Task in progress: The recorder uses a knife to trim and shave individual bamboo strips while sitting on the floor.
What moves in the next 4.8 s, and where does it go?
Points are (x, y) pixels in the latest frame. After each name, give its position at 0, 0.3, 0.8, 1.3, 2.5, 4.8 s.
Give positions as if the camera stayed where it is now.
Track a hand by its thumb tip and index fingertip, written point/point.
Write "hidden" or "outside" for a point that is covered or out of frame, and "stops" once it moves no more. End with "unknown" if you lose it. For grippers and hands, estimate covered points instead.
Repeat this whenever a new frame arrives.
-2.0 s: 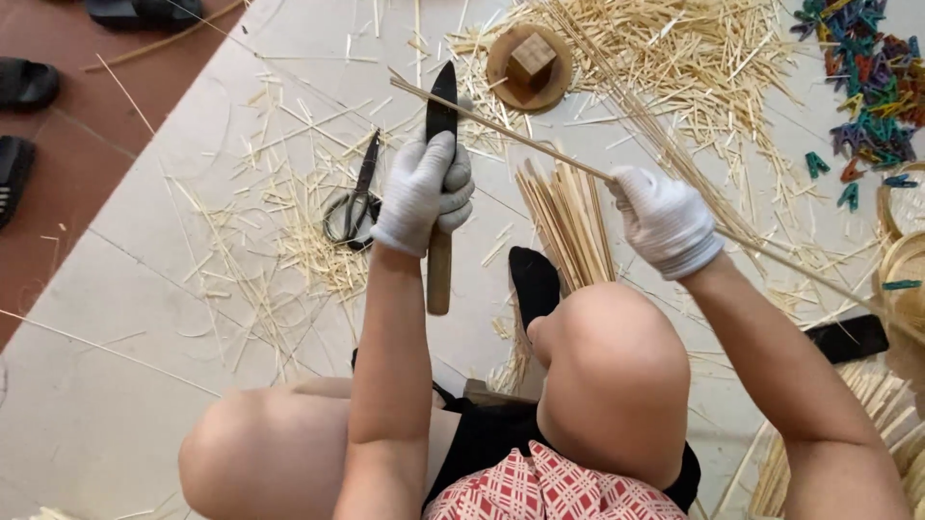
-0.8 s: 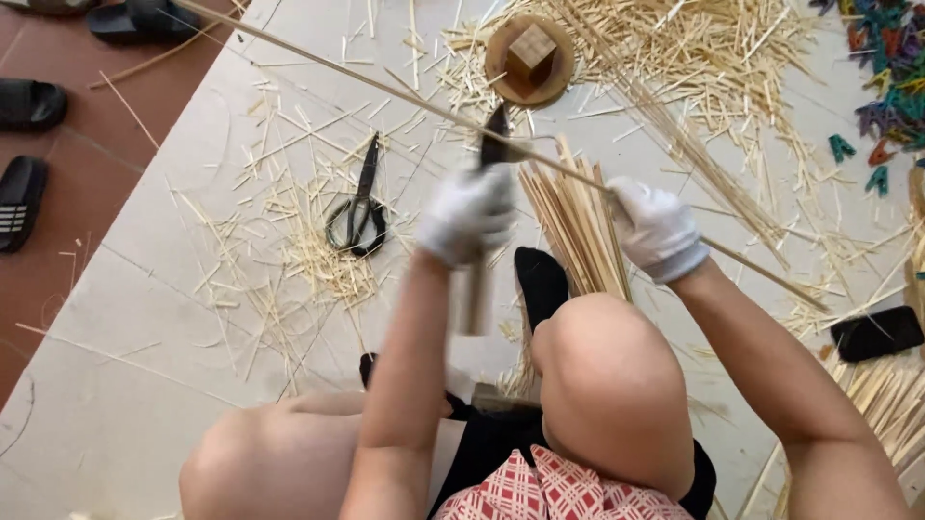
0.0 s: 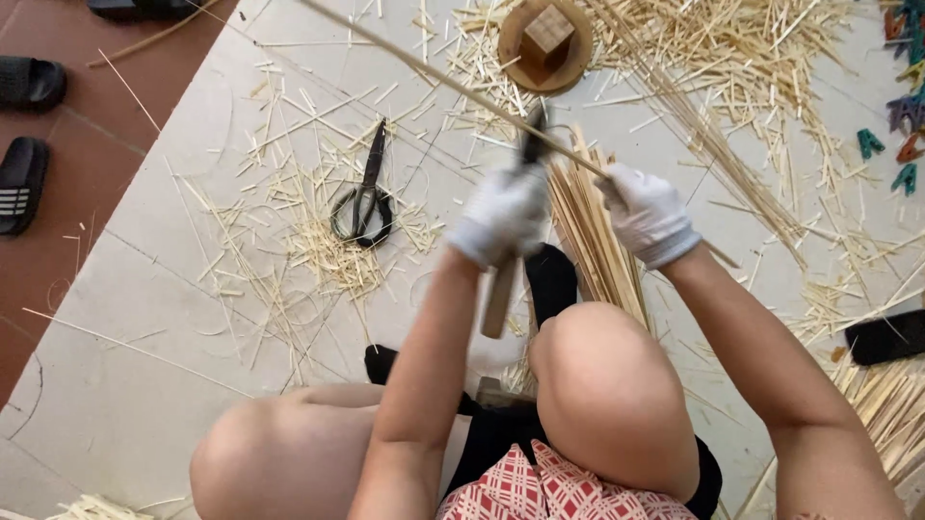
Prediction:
knife with dark blade and wooden handle: (516, 217) (508, 208) (493, 217) (541, 244) (515, 215) (607, 279)
long bamboo strip: (520, 126) (472, 100) (474, 111) (425, 92) (443, 101) hidden
left hand: (548, 165)/(555, 165) (527, 156)/(528, 163) (526, 166)/(521, 183) (559, 196)/(556, 200) (539, 183)/(547, 183) (650, 241)/(663, 195)
right hand: (604, 190)/(601, 180) (619, 195)/(609, 170) (618, 210)/(615, 200) (593, 198)/(591, 188) (604, 237)/(602, 206) unknown

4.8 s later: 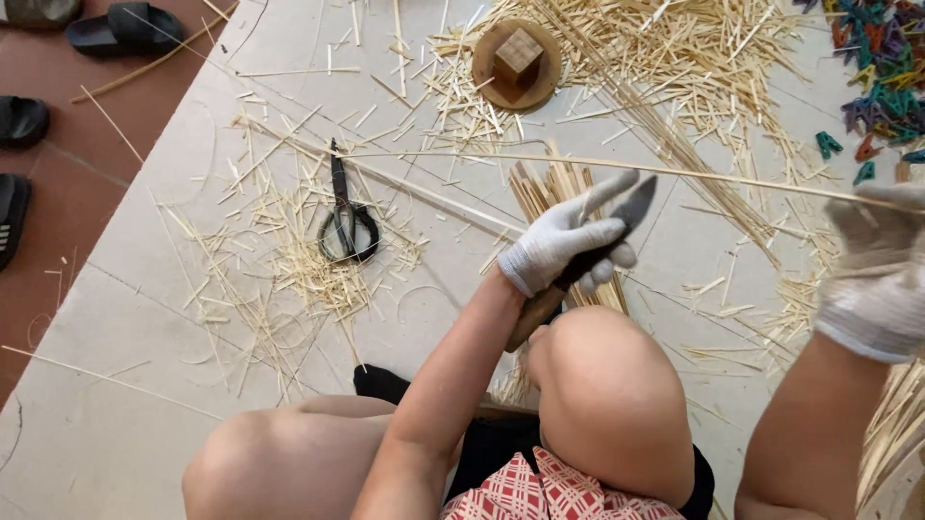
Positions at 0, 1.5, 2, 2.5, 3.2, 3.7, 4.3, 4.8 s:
knife with dark blade and wooden handle: (582, 263) (345, 249) (334, 276) (350, 240) (522, 287) (537, 299) (524, 299) (451, 283)
long bamboo strip: hidden hidden hidden hidden (670, 156) (685, 155) (671, 170) (525, 184)
pale split bamboo strip: (412, 189) (419, 208) stops
left hand: (619, 223)/(631, 179) (324, 208)/(292, 198) (306, 229)/(307, 222) (335, 206)/(351, 205) (525, 289)/(560, 233) (537, 303)/(571, 254) (537, 301)/(566, 263) (428, 226)/(481, 172)

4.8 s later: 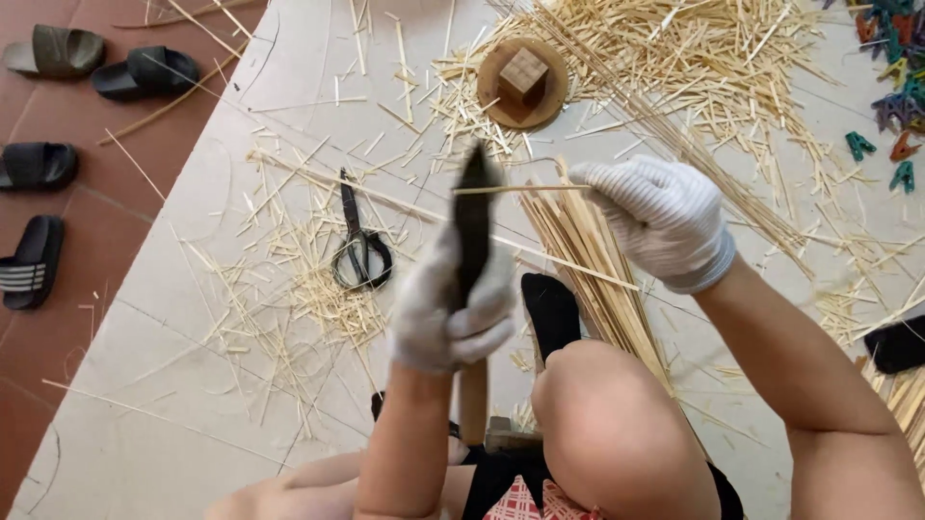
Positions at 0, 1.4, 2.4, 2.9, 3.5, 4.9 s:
knife with dark blade and wooden handle: (473, 289) (499, 255) (512, 255) (467, 235) (497, 253) (541, 263)
long bamboo strip: (542, 188) (523, 147) (471, 117) (486, 139) (459, 115) (616, 110)
left hand: (449, 233)/(499, 178) (460, 180)/(488, 187) (511, 186)/(517, 166) (465, 173)/(471, 167) (473, 176)/(492, 171) (561, 218)/(576, 222)
right hand: (589, 190)/(580, 173) (583, 191)/(572, 177) (572, 194)/(563, 169) (582, 201)/(567, 175) (568, 195)/(554, 180) (662, 164)/(667, 152)

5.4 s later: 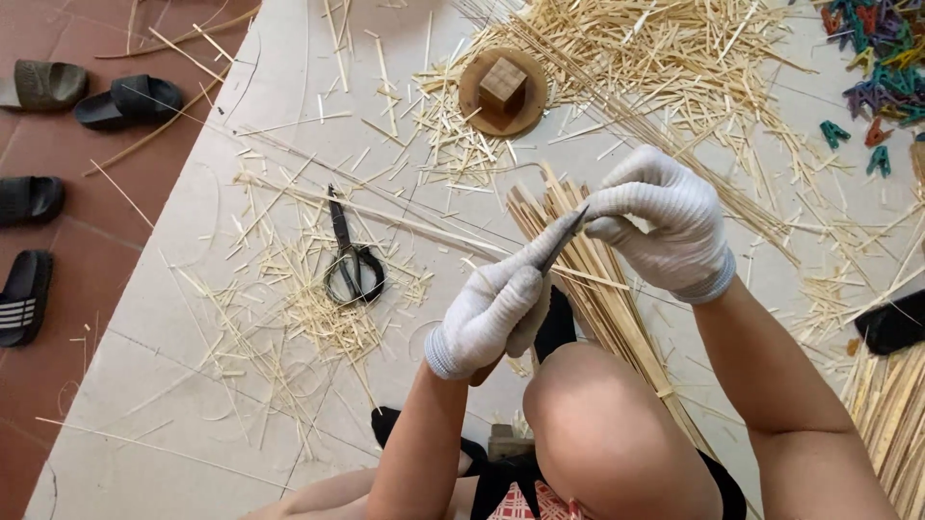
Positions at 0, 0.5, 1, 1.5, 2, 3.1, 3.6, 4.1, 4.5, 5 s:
knife with dark blade and wooden handle: (538, 282) (535, 290) (543, 297) (495, 280) (477, 278) (463, 272) (495, 274) (510, 277) (491, 269) (523, 288)
long bamboo strip: (596, 214) (599, 221) (601, 230) (557, 203) (491, 161) (457, 150) (438, 139) (446, 134) stops
left hand: (532, 274)/(570, 223) (536, 284)/(576, 233) (545, 287)/(581, 247) (475, 250)/(530, 199) (442, 207)/(472, 204) (461, 205)/(487, 204) (469, 203)/(493, 206) (495, 209)/(515, 207) (479, 201)/(501, 205) (506, 210)/(525, 219)
right hand: (584, 225)/(590, 204) (583, 238)/(589, 219) (593, 242)/(597, 228) (589, 205)/(591, 193) (566, 182)/(565, 178) (572, 192)/(567, 184) (570, 187)/(567, 181) (566, 185)/(564, 183) (569, 192)/(567, 186) (567, 194)/(563, 188)

